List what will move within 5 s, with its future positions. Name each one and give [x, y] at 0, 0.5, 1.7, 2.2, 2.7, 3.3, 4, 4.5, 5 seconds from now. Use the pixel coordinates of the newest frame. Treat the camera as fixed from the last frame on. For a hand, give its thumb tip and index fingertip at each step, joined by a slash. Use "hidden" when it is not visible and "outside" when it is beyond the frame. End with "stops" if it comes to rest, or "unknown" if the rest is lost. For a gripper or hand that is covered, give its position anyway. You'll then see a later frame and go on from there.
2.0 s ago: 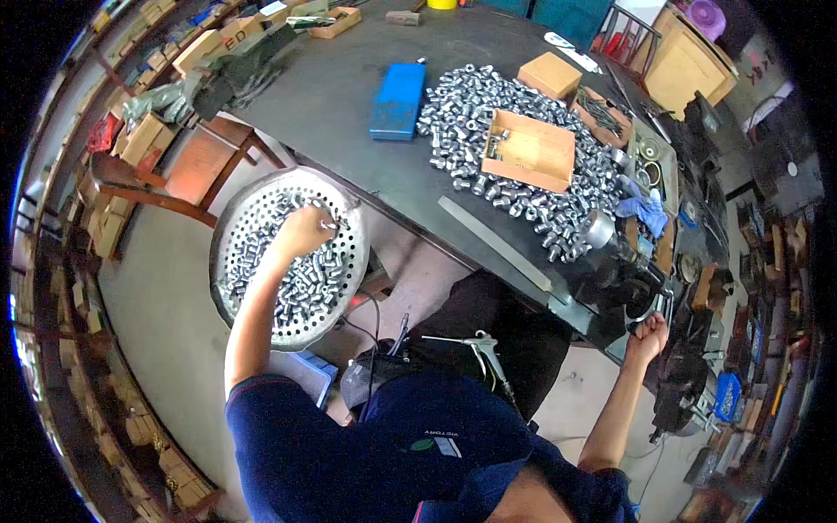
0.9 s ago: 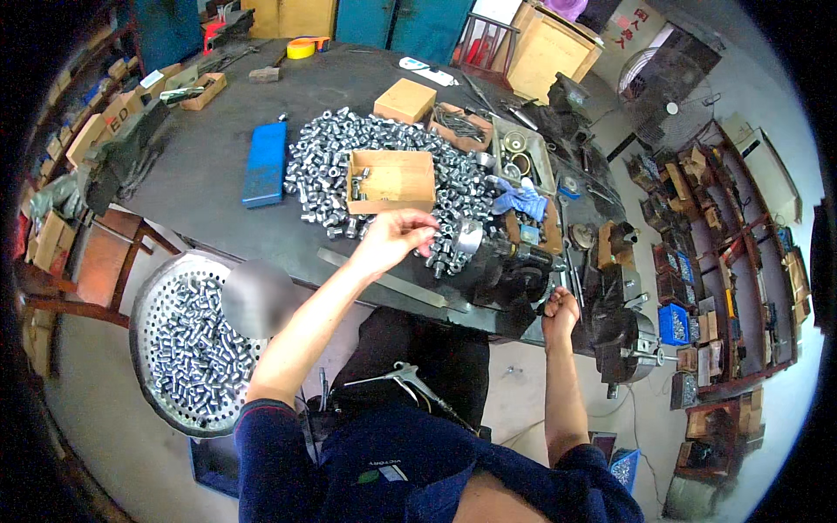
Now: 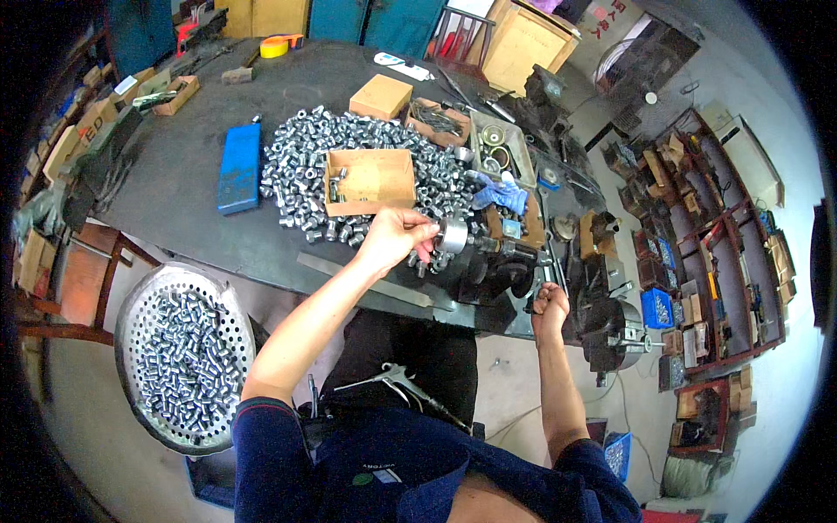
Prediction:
small steel fitting: [435, 233] [435, 233] [433, 231] [411, 203] hidden hidden hidden hidden hidden
small steel fitting: hidden hidden hidden hidden hidden [222, 335] [425, 229] [437, 230] [438, 233]
metal hand crank: [538, 293] [555, 264] [553, 268] [542, 257] [541, 290] [531, 289] [532, 289] [545, 285] [545, 260]
left hand: [436, 231]/[438, 232] [436, 228]/[434, 240] [434, 220]/[419, 240] [413, 198]/[403, 212] [258, 275]/[254, 262] [224, 340]/[220, 338] [422, 228]/[425, 224] [434, 232]/[439, 227] [440, 221]/[432, 245]
right hand: [554, 286]/[547, 284] [586, 250]/[577, 248] [587, 247]/[580, 246] [554, 231]/[546, 232] [563, 290]/[555, 290] [549, 282]/[543, 279] [551, 282]/[545, 282] [561, 289]/[556, 288] [560, 233]/[551, 233]

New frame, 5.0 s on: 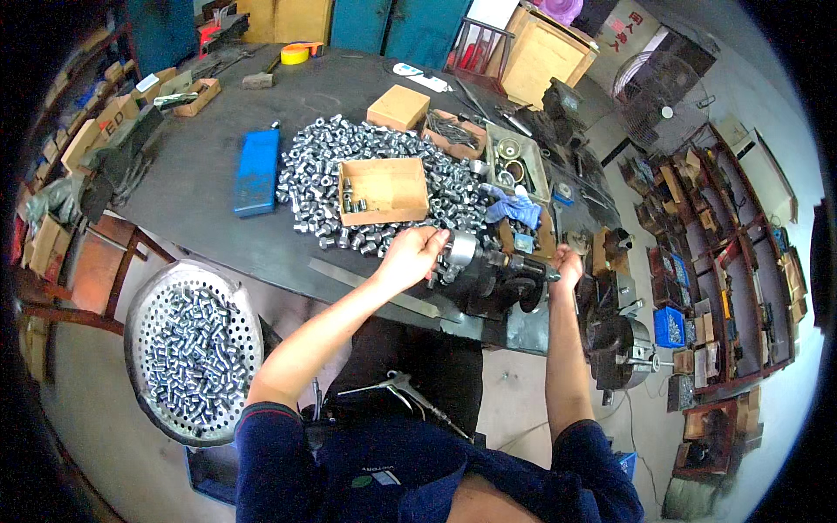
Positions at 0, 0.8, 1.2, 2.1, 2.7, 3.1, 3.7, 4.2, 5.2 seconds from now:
small steel fitting: hidden hidden hidden [220, 316] [224, 313] [392, 254] [441, 243] stops
metal hand crank: [553, 273] [547, 269] [543, 305] [541, 299] [537, 305] [541, 304] [548, 301] [544, 282] [549, 302]
left hand: [447, 233]/[439, 256] [441, 230]/[429, 246] [440, 233]/[429, 255] [224, 321]/[221, 311] [225, 322]/[224, 313] [387, 259]/[390, 246] [438, 246]/[442, 239] stops
right hand: [569, 247]/[560, 247] [563, 243]/[557, 243] [560, 299]/[555, 299] [560, 295]/[554, 295] [559, 297]/[552, 296] [560, 299]/[553, 296] [572, 301]/[570, 297] [555, 262]/[547, 262] [574, 299]/[567, 299]

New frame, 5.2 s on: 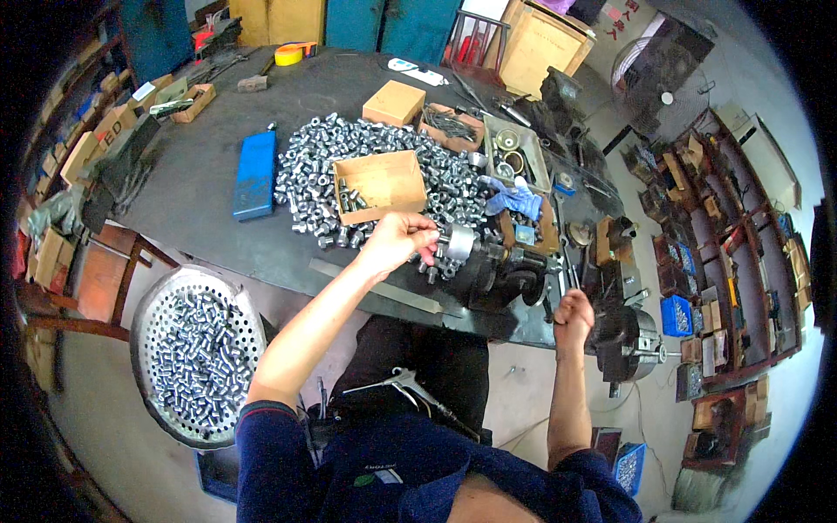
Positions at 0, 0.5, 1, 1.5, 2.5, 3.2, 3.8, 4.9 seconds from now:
small steel fitting: [439, 238] [374, 188] [370, 187] hidden hidden hidden hidden hidden
small steel fitting: hidden hidden hidden hidden [329, 273] [439, 238] stops
metal hand crank: [552, 295] [544, 290] [544, 290] [544, 290] [541, 296] [547, 285] [561, 281] [564, 276]
left hand: [436, 236]/[439, 236] [364, 189]/[365, 189] [365, 184]/[362, 181] [285, 215]/[282, 205] [327, 270]/[328, 265] [437, 237]/[442, 235] [442, 234]/[436, 251] [441, 229]/[429, 247]

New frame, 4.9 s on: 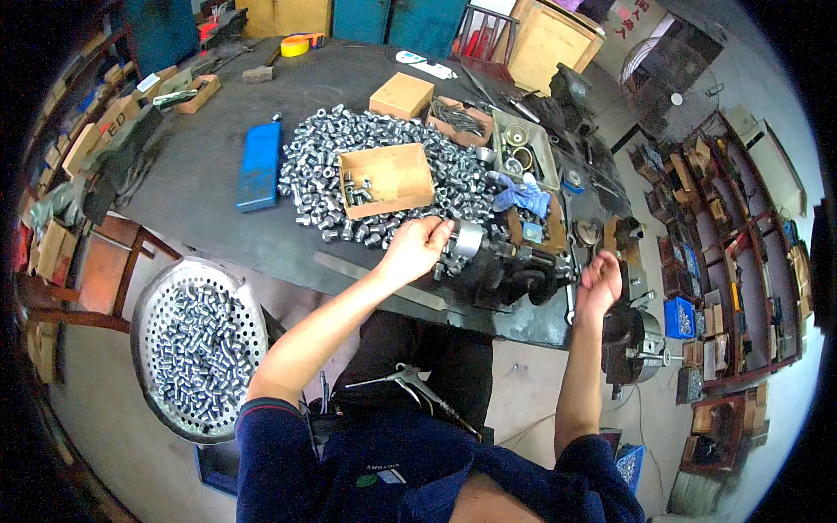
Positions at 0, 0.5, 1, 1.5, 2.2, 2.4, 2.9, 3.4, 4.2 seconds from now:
small steel fitting: [451, 234] [419, 200] hidden hidden hidden hidden hidden hidden hidden
small steel fitting: hidden hidden hidden [227, 303] [297, 273] [424, 235] [453, 234] stops
metal hand crank: [573, 276] [564, 265] [560, 306] [555, 292] [553, 298] [552, 296] [560, 295] [566, 266] [563, 263]
left hand: [451, 225]/[437, 242] [416, 192]/[400, 198] [318, 179]/[311, 166] [236, 312]/[228, 310] [291, 274]/[293, 265] [420, 241]/[426, 231] [450, 239]/[455, 230] [454, 225]/[447, 245] [455, 224]/[445, 240]
right hand: [610, 259]/[602, 254] [578, 236]/[573, 233] [588, 300]/[583, 295] [573, 289]/[566, 282] [576, 293]/[566, 288] [577, 294]/[566, 289] [588, 293]/[580, 290] [583, 239]/[576, 234] [575, 248]/[569, 242]

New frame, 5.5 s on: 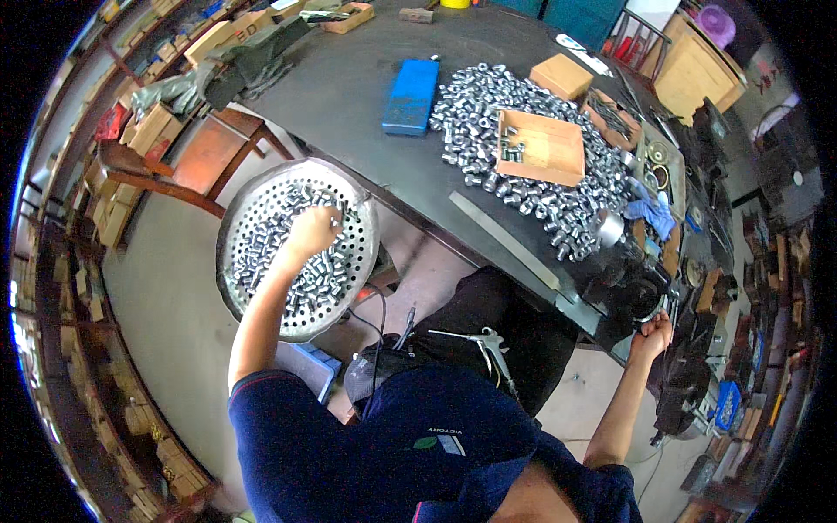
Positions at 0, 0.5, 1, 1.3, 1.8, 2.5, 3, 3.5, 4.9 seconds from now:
small steel fitting: [335, 221] [368, 209] [591, 215] [592, 219] [593, 219] [593, 218] [587, 216] [528, 131] hidden
metal hand crank: [650, 312] [643, 319] [646, 318] [652, 320] [667, 292] [652, 306] [651, 318] [669, 308] [645, 314]
left hand: [339, 227]/[340, 218] [370, 221]/[370, 218] [589, 217]/[594, 214] [589, 220]/[595, 216] [596, 210]/[579, 222] [598, 211]/[582, 217] [589, 208]/[574, 216] [531, 135]/[529, 122] [587, 212]/[589, 211]
right hand: [666, 316]/[662, 309] [663, 319]/[659, 314] [665, 322]/[660, 315] [672, 328]/[667, 323] [692, 274]/[688, 267] [666, 293]/[662, 287] [673, 323]/[667, 318] [705, 305]/[701, 296] [663, 317]/[658, 310]

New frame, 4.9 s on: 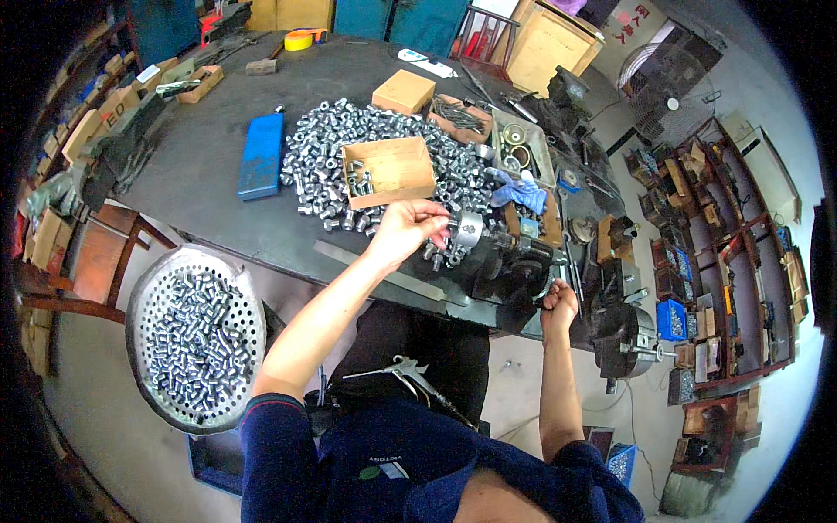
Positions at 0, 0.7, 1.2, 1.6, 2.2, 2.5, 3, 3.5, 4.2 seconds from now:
small steel fitting: [449, 222] [453, 226] [450, 224] [454, 225] [435, 209] [392, 165] hidden hidden hidden
small steel fitting: hidden hidden hidden hidden hidden hidden [223, 299] [240, 326] [393, 235]
metal hand crank: [545, 288] [569, 271] [546, 280] [548, 286] [549, 290] [553, 254] [552, 287] [546, 291] [545, 291]
left hand: [445, 221]/[447, 218] [452, 227]/[455, 220] [453, 218]/[444, 228] [454, 217]/[445, 227] [437, 206]/[424, 223] [397, 161]/[386, 160] [230, 303]/[225, 297] [234, 336]/[239, 330] [386, 239]/[392, 229]
right hand: [564, 283]/[557, 279] [603, 261]/[591, 256] [559, 272]/[553, 269] [560, 273]/[553, 273] [570, 285]/[565, 283] [571, 234]/[565, 229] [573, 287]/[565, 281] stops

